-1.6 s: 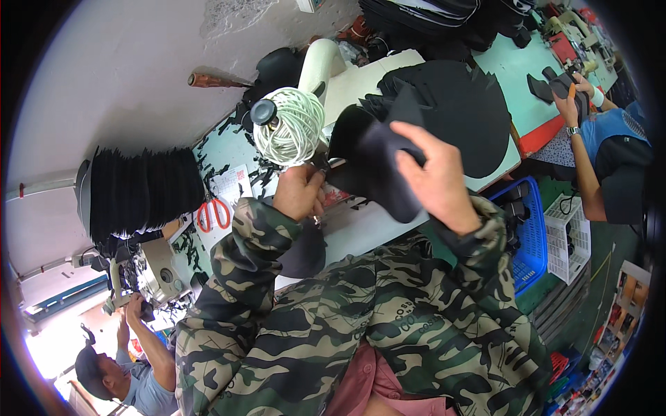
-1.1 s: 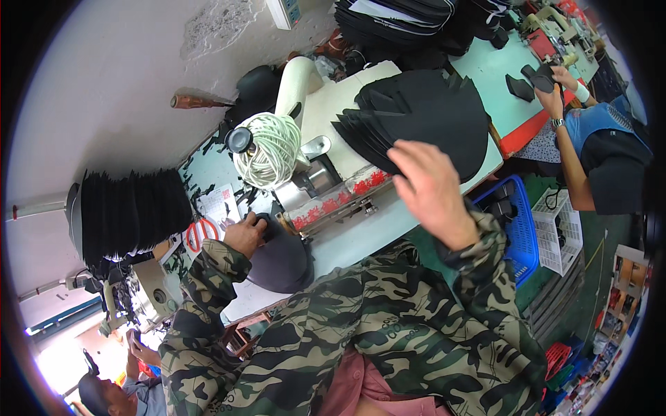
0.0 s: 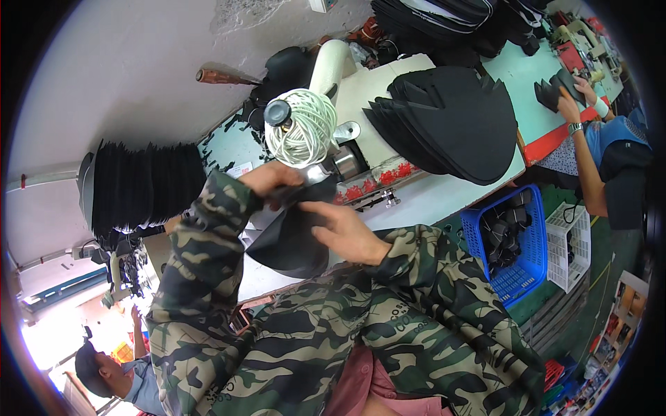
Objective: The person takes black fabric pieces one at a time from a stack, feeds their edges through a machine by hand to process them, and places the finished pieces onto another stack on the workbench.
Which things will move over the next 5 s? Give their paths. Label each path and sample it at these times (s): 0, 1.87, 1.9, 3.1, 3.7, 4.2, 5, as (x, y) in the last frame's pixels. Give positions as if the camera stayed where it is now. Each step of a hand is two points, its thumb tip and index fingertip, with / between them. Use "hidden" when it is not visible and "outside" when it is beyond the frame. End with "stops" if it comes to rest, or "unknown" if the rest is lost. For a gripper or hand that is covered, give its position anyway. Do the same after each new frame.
black fabric piece: (293, 227) (362, 173) (364, 170) (442, 113) stops
black fabric piece: hidden (303, 250) (303, 250) (336, 232) (284, 228) (374, 197) (499, 67)
left hand: (296, 187)/(299, 192) (325, 173)/(323, 184) (326, 172)/(325, 183) (319, 238)/(318, 232) (286, 185)/(288, 191) (324, 191)/(333, 185) (271, 214)/(271, 199)
right hand: (315, 231)/(301, 204) (390, 176)/(382, 156) (393, 171)/(385, 151) (368, 238)/(350, 226) (307, 228)/(296, 203) (404, 189)/(392, 178) (517, 131)/(525, 90)

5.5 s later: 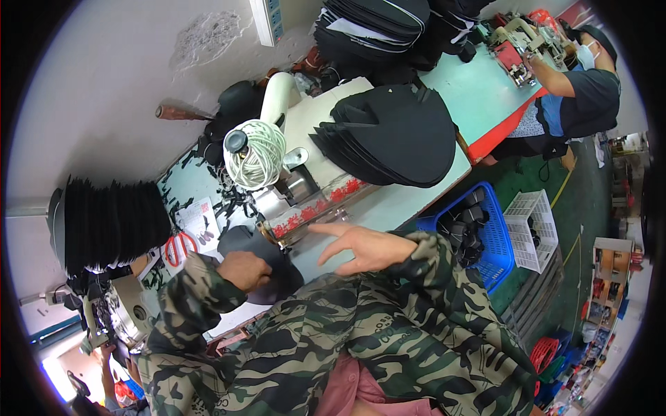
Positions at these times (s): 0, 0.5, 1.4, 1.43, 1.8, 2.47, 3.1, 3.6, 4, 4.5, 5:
black fabric piece: (266, 266) (254, 261) (343, 198) (343, 200) (331, 178) (399, 130) (399, 130) (399, 130) (399, 130) (399, 130) hidden
black fabric piece: hidden hidden (270, 280) (270, 280) (270, 280) (261, 268) (292, 254) (255, 252) (299, 239) (334, 204) (433, 106)
left hand: (257, 274)/(254, 271) (261, 219)/(259, 234) (289, 221)/(297, 219) (287, 216)/(294, 216) (282, 200)/(284, 211) (243, 248)/(243, 236) (276, 242)/(275, 251) (254, 212)/(256, 223) (288, 206)/(291, 213) (283, 210)/(289, 216) (249, 220)/(245, 212)
right hand: (337, 257)/(321, 243) (283, 263)/(269, 242) (371, 191)/(364, 175) (369, 191)/(363, 173) (356, 170)/(354, 132) (369, 191)/(366, 167) (317, 250)/(304, 236) (275, 261)/(261, 239) (312, 228)/(299, 217) (363, 194)/(357, 174) (462, 135)/(472, 91)

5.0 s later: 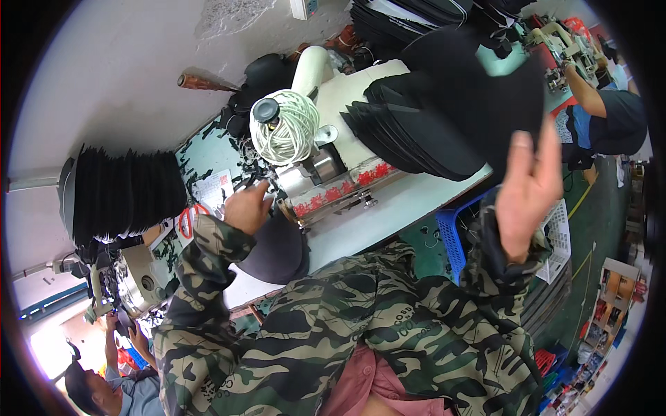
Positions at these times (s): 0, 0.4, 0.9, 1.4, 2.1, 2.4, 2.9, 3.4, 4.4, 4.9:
black fabric piece: (484, 99) (433, 118) (433, 118) (433, 118) (433, 118) (433, 118) (433, 118) hidden hidden hidden
black fabric piece: (275, 253) (275, 253) (285, 251) (313, 240) (291, 221) (353, 200) (361, 166) (431, 115) stops
black fabric piece: hidden hidden hidden hidden hidden (282, 255) (282, 255) (282, 255) (273, 232) (345, 205)
left hand: (271, 195)/(267, 187) (263, 231)/(269, 211) (260, 240)/(257, 231) (310, 225)/(310, 225) (300, 191)/(304, 190) (315, 191)/(322, 189) (309, 175)/(311, 185) (262, 228)/(264, 209) (279, 183)/(273, 200) (317, 191)/(321, 197)
right hand: (506, 133)/(520, 90) (480, 124)/(508, 112) (378, 232)/(367, 218) (353, 230)/(340, 221) (320, 220)/(311, 201) (392, 192)/(381, 180) (385, 167)/(384, 133) (424, 161)/(419, 137) (301, 237)/(291, 210) (373, 196)/(362, 185)

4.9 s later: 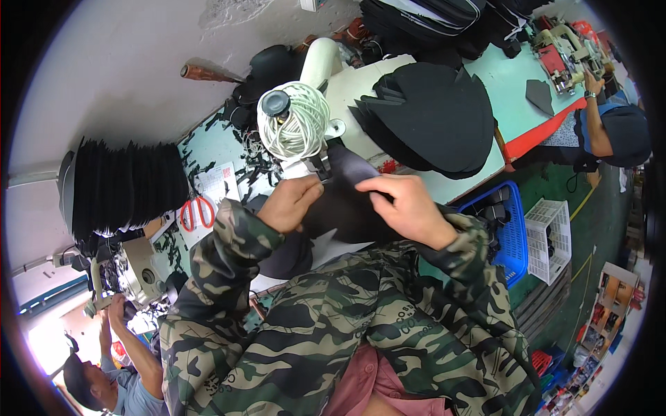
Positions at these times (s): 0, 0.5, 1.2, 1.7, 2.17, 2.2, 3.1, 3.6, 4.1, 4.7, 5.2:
black fabric piece: (349, 203) (345, 178) (439, 117) (439, 117) (439, 117) (439, 117) (439, 117) hidden hidden hidden hidden
black fabric piece: (287, 256) (287, 256) (287, 256) (321, 240) (280, 229) (280, 229) (346, 174) (456, 96) (439, 117) stops
black fabric piece: hidden hidden hidden (281, 246) (281, 246) (281, 246) (281, 246) (281, 246) (281, 246) (300, 236) (280, 215)
left hand: (320, 188)/(323, 193) (305, 175)/(307, 186) (266, 220)/(267, 205) (307, 223)/(304, 224) (284, 182)/(280, 198) (284, 178)/(282, 193) (304, 167)/(305, 179) (265, 223)/(265, 203) (266, 221)/(265, 205) (293, 196)/(293, 206) (289, 172)/(288, 183)
right hand: (376, 194)/(365, 183) (372, 186)/(366, 161) (400, 194)/(395, 171) (348, 238)/(332, 225) (300, 234)/(287, 209) (301, 232)/(289, 206) (374, 176)/(368, 150) (477, 148)/(473, 110) (371, 218)/(364, 196) (321, 233)/(309, 210) (310, 227)/(300, 199)

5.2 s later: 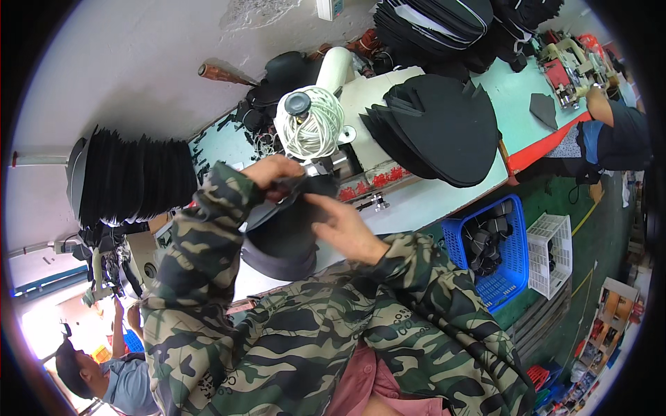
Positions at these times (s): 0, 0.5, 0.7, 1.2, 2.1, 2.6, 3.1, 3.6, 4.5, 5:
black fabric piece: (289, 216) (385, 189) (365, 183) (518, 100) (451, 128) (451, 128) (451, 128) (451, 128) hidden hidden
black fabric piece: (279, 264) (279, 264) (279, 264) (279, 264) (316, 231) (288, 221) (385, 192) (392, 159) (451, 129) (451, 129)
black fabric piece: hidden hidden hidden hidden hidden (288, 259) (288, 259) (288, 259) (290, 257) (294, 237)
left hand: (300, 175)/(298, 186) (323, 195)/(330, 205) (318, 183)/(318, 195) (279, 198)/(276, 188) (309, 211)/(306, 222) (304, 174)/(297, 187) (327, 201)/(334, 202) (312, 177)/(311, 188) (301, 253)/(304, 245) (299, 191)/(298, 203)
right hand: (317, 229)/(309, 202) (421, 190)/(415, 175) (397, 188)/(393, 169) (533, 152)/(543, 117) (339, 232)/(328, 217) (320, 226)/(312, 202) (422, 193)/(415, 178) (434, 154)/(443, 114) (363, 258)/(347, 248) (317, 235)/(307, 212)

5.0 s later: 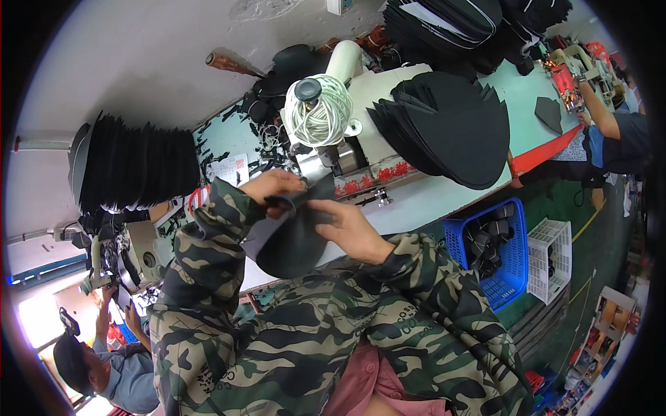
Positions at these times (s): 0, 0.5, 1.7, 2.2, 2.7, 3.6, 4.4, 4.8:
black fabric piece: (295, 229) (351, 212) (543, 99) (461, 123) stops
black fabric piece: hidden (291, 244) (291, 244) (299, 237) (341, 227) (325, 196) (403, 185) (378, 180)
left hand: (301, 184)/(300, 196) (338, 188)/(337, 195) (271, 216)/(270, 199) (271, 219)/(272, 212) (320, 221)/(320, 218) (320, 168)/(322, 173) (337, 189)/(343, 182) (326, 185)/(328, 198)
right hand: (318, 229)/(309, 205) (370, 205)/(360, 193) (537, 151)/(548, 120) (379, 219)/(375, 199) (357, 239)/(343, 222) (346, 203)/(337, 182) (446, 180)/(443, 160) (416, 184)/(417, 164)

